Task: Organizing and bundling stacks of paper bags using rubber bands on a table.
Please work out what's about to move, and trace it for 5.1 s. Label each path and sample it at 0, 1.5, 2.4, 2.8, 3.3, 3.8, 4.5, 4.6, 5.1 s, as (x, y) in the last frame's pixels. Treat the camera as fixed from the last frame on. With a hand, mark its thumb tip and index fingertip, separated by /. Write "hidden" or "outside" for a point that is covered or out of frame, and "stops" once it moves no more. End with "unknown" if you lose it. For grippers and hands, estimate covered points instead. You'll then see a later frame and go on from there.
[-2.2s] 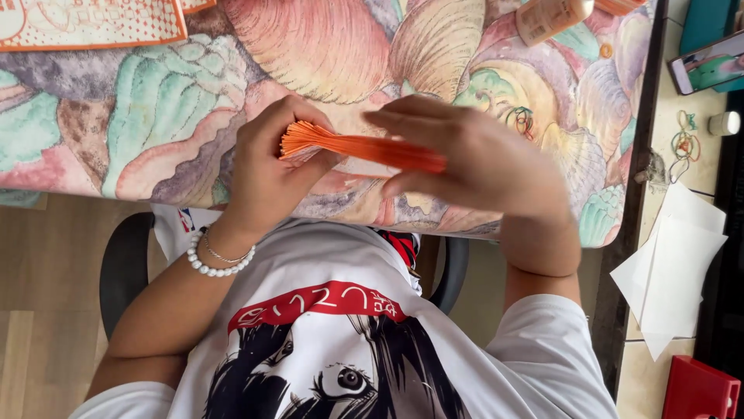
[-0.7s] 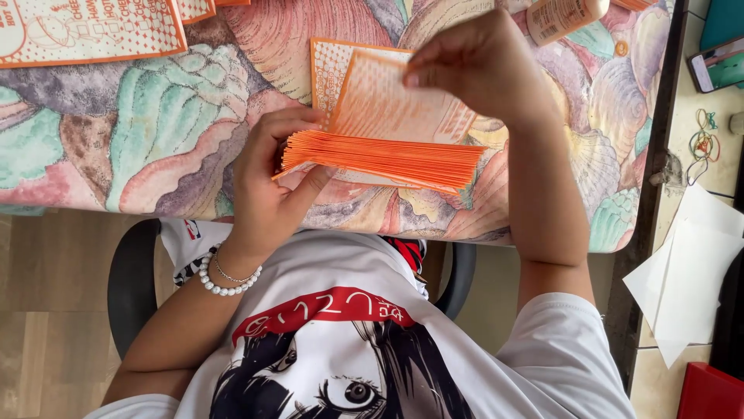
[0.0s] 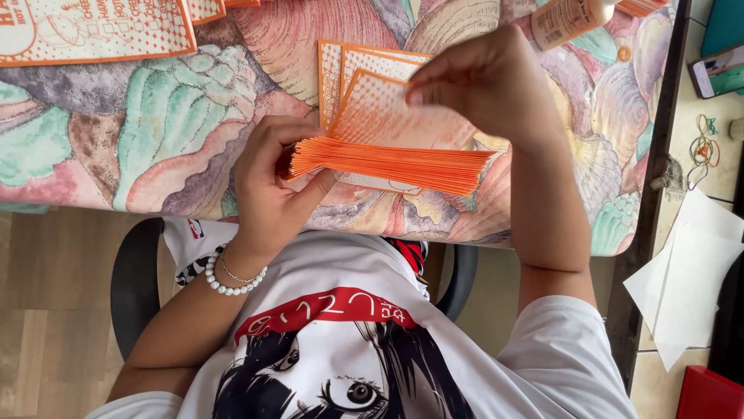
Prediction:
right hand: (403, 95)/(409, 89) (397, 90)/(404, 78) (408, 126)/(406, 91) (406, 80)/(409, 55) (419, 161)/(396, 129) (403, 71)/(406, 44) (399, 85)/(403, 50) (408, 88)/(400, 60) (401, 109)/(408, 87)

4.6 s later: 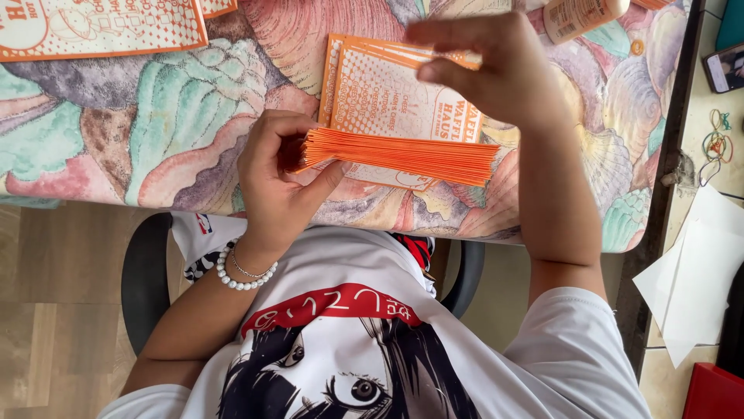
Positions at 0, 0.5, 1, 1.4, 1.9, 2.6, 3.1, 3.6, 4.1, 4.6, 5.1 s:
right hand: (419, 79)/(411, 51) (412, 101)/(418, 78) (402, 143)/(395, 130) (412, 59)/(416, 42) (410, 129)/(411, 110) (406, 142)/(403, 120) (415, 103)/(406, 72) (413, 87)/(421, 66) (403, 153)/(402, 132) (418, 134)/(395, 113) (418, 81)/(413, 37)

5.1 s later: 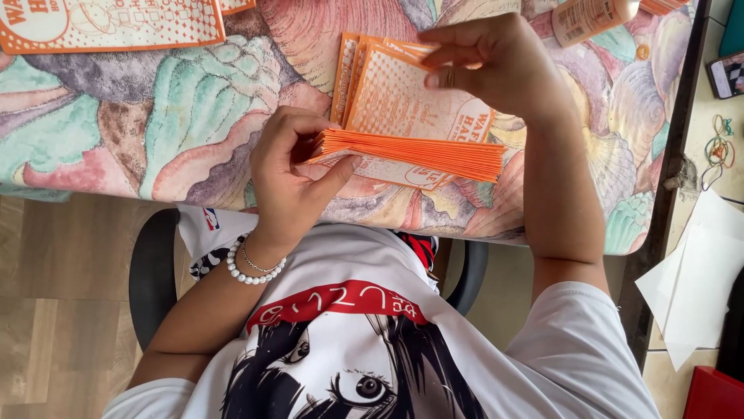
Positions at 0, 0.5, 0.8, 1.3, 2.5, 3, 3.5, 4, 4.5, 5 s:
stack of orange and white paper bags: (405, 157) (401, 156) (402, 158) (403, 155) (395, 156) (399, 156) (392, 156) (397, 150) (214, 136) (165, 127)
stack of orange and white paper bags: (413, 93) (413, 93) (413, 93) (413, 93) (413, 93) (413, 93) (413, 93) (413, 93) (423, 118) (442, 156)
left hand: (356, 151)/(333, 132) (356, 150)/(333, 131) (355, 149)/(334, 135) (354, 150)/(330, 130) (354, 149)/(330, 128) (354, 150)/(329, 133) (354, 151)/(332, 132) (348, 155)/(325, 149) (176, 138)/(137, 107) (345, 170)/(241, 48)
right hand: (427, 79)/(424, 35) (425, 132)/(427, 102) (440, 72)/(435, 37) (433, 105)/(436, 76) (420, 143)/(413, 111) (435, 93)/(432, 74) (428, 134)/(420, 109) (437, 83)/(433, 39) (403, 123)/(409, 60) (443, 113)/(453, 109)

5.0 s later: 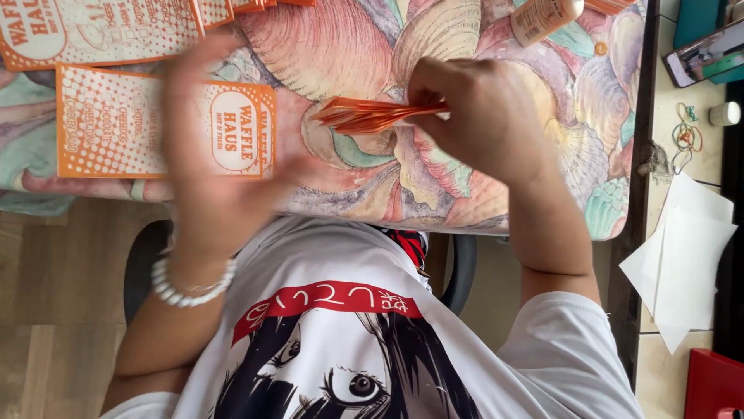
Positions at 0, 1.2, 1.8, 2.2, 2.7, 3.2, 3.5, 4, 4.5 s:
stack of orange and white paper bags: (384, 114) (415, 119) (390, 149) (407, 126) (419, 130) (392, 121) (389, 134) (399, 144) (404, 147)
left hand: (317, 149)/(219, 45) (369, 133)/(362, 112) (352, 124)/(349, 133) (383, 115)/(361, 113) (358, 120)/(344, 118) (314, 98)/(311, 113) (300, 112)/(299, 137) (318, 138)/(325, 121) (329, 115)/(353, 131)
right hand: (412, 106)/(419, 101) (399, 134)/(390, 77) (410, 126)/(397, 123) (428, 109)/(434, 88) (452, 137)/(467, 101) (428, 141)/(435, 140) (432, 161)/(439, 159) (450, 139)/(473, 120) (438, 148)/(448, 130)

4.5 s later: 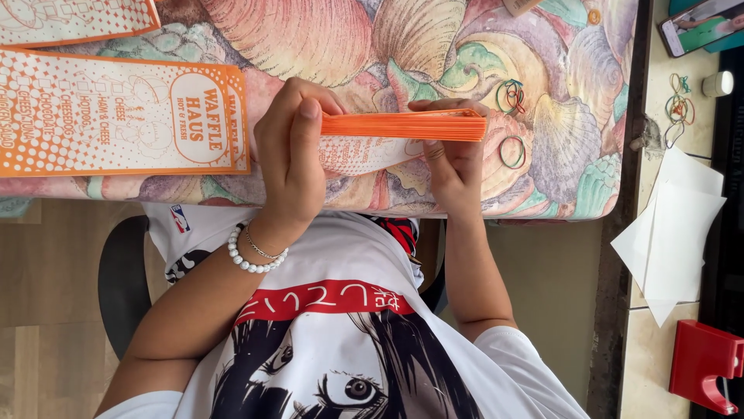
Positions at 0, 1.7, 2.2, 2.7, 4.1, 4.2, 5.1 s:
stack of orange and white paper bags: (121, 114) (121, 114) (121, 114) (121, 114) (138, 113) (135, 114) (260, 115)
stack of orange and white paper bags: (393, 134) outside outside outside outside stops
left hand: (309, 100)/(337, 117) (353, 30)/outside (348, 31)/outside (349, 20)/outside (19, 84)/outside (45, 94)/outside (211, 115)/(188, 94)
right hand: (429, 131)/(440, 112) outside unknown

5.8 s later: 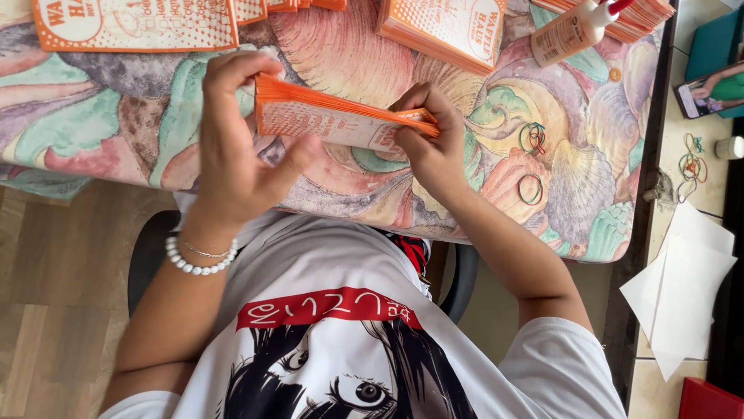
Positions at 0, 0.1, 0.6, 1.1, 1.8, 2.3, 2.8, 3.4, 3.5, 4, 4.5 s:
stack of orange and white paper bags: (343, 119) (352, 123) (364, 157) (371, 145) (376, 155) (378, 153) (373, 142) (375, 153) (374, 153) (384, 153) (376, 160)
orange and white paper bag: hidden hidden hidden hidden (379, 129) (387, 77) (387, 77) hidden hidden hidden hidden
orange and white paper bag: hidden hidden hidden hidden hidden hidden (379, 109) (378, 93) (378, 93) hidden hidden
left hand: (310, 139)/(276, 73) (331, 141)/(309, 70) (357, 140)/(334, 141) (362, 141)/(341, 93) (342, 156)/(317, 117) (328, 146)/(317, 128) (310, 137)/(298, 125) (315, 139)/(305, 122) (314, 139)/(306, 122) (314, 139)/(304, 132) (315, 141)/(305, 135)
right hand: (401, 133)/(402, 119) (402, 133)/(402, 121) (390, 140)/(407, 135) (410, 128)/(424, 135) (410, 133)/(410, 135) (424, 103)/(410, 80) (419, 99)/(423, 98) (423, 127)/(412, 114) (419, 134)/(411, 117) (421, 82)/(424, 69) (409, 131)/(404, 123)

